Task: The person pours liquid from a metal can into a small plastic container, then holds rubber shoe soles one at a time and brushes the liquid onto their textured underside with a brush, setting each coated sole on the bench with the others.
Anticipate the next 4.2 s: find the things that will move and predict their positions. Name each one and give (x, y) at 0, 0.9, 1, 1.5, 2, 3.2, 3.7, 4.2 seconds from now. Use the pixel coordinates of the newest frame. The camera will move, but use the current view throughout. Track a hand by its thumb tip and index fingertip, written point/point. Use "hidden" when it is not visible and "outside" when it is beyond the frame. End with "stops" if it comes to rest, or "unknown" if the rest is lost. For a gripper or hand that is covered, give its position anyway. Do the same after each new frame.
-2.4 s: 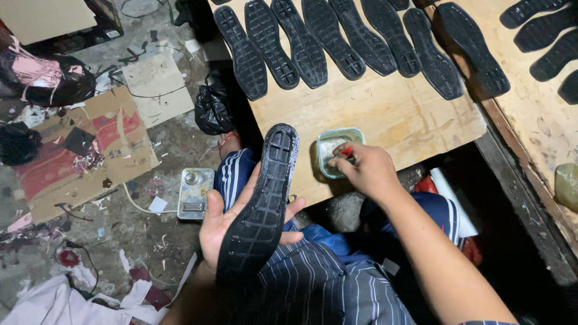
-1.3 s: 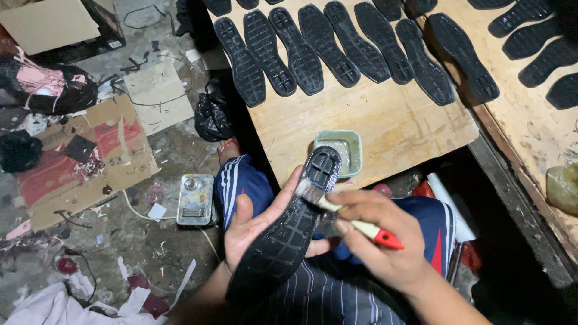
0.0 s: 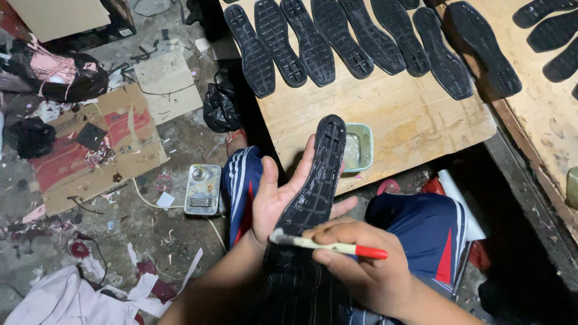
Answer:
black rubber shoe sole: (312, 191) (302, 226) (302, 225) (297, 223) (295, 221) (271, 210) (268, 201) (293, 204)
cream brush with red-tipped handle: (329, 246) (414, 178) (409, 184) (419, 183) (377, 196) (360, 155) (379, 151) (373, 201)
left hand: (260, 157)/(323, 138) (258, 187)/(325, 170) (258, 188)/(324, 170) (254, 185)/(319, 168) (251, 179)/(318, 165) (228, 184)/(285, 166) (223, 185)/(278, 161) (240, 189)/(310, 166)
right hand: (321, 258)/(323, 241) (398, 177)/(404, 168) (396, 181)/(401, 171) (406, 185)/(414, 176) (366, 200)/(368, 189) (352, 161)/(359, 153) (374, 158)/(380, 145) (374, 209)/(373, 196)

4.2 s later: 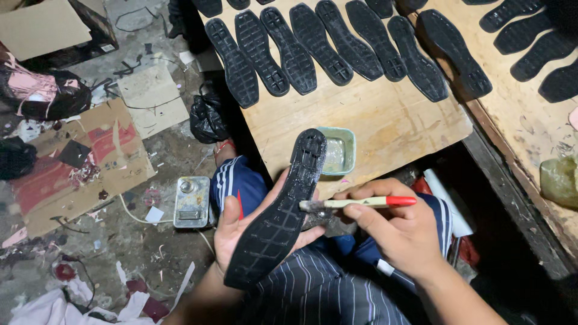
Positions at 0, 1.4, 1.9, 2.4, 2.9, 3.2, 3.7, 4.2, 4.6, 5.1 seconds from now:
black rubber shoe sole: (280, 210) (288, 167) (289, 156) (297, 161) (303, 178) (301, 174) (296, 193) (296, 191) (289, 199) (292, 220)
cream brush with red-tipped handle: (358, 203) (353, 226) (332, 249) (332, 251) (323, 261) (332, 229) (331, 242) (318, 256) (387, 269) (380, 189)
left hand: (226, 199)/(295, 173) (230, 154)/(293, 136) (231, 145)/(289, 120) (242, 146)/(300, 124) (244, 153)/(315, 138) (239, 157)/(312, 140) (240, 177)/(309, 157) (237, 172)/(302, 153) (213, 183)/(298, 159) (230, 195)/(311, 182)
right hand: (359, 211)/(358, 199) (350, 238)/(350, 224) (323, 258)/(326, 245) (321, 260)/(327, 245) (314, 271)/(318, 253) (320, 238)/(327, 229) (319, 247)/(327, 233) (310, 264)/(309, 253) (366, 260)/(368, 247) (364, 197)/(370, 181)

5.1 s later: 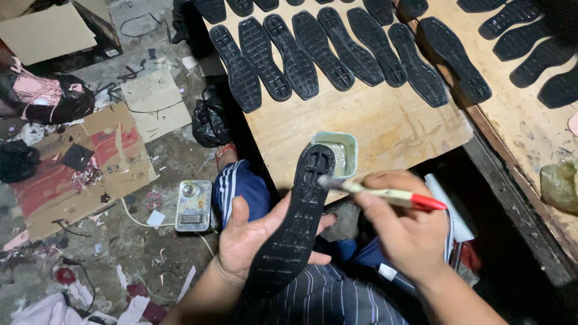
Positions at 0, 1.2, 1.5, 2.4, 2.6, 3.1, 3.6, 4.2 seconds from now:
black rubber shoe sole: (294, 223) (281, 220) (328, 234) (488, 158) (508, 143) (507, 145) (540, 113) (540, 113)
cream brush with red-tipped handle: (381, 192) (408, 188) (472, 208) stops
left hand: (232, 198)/(312, 186) (244, 180)/(288, 183) (304, 188)/(323, 199) (262, 195)/(289, 192) (241, 187)/(268, 187) (240, 197)/(253, 201) (239, 181)/(246, 187) (244, 181)/(248, 185)
right hand: (365, 201)/(371, 185) (357, 172)/(361, 169) (366, 207)/(321, 205) (496, 135)/(483, 129) (522, 108)/(511, 108) (500, 125)/(514, 130) (446, 208)/(489, 195) (469, 222)/(492, 217)

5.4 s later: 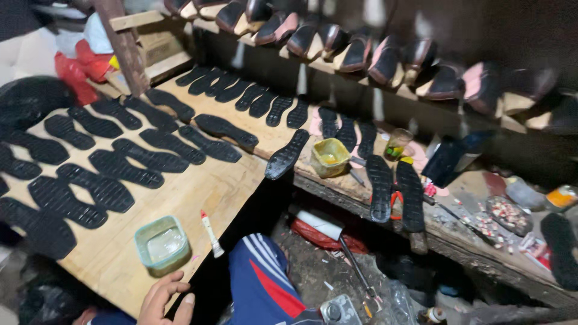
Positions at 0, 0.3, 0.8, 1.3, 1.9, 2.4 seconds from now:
left hand: (200, 281)/(194, 271) (235, 254)/(231, 240) unknown

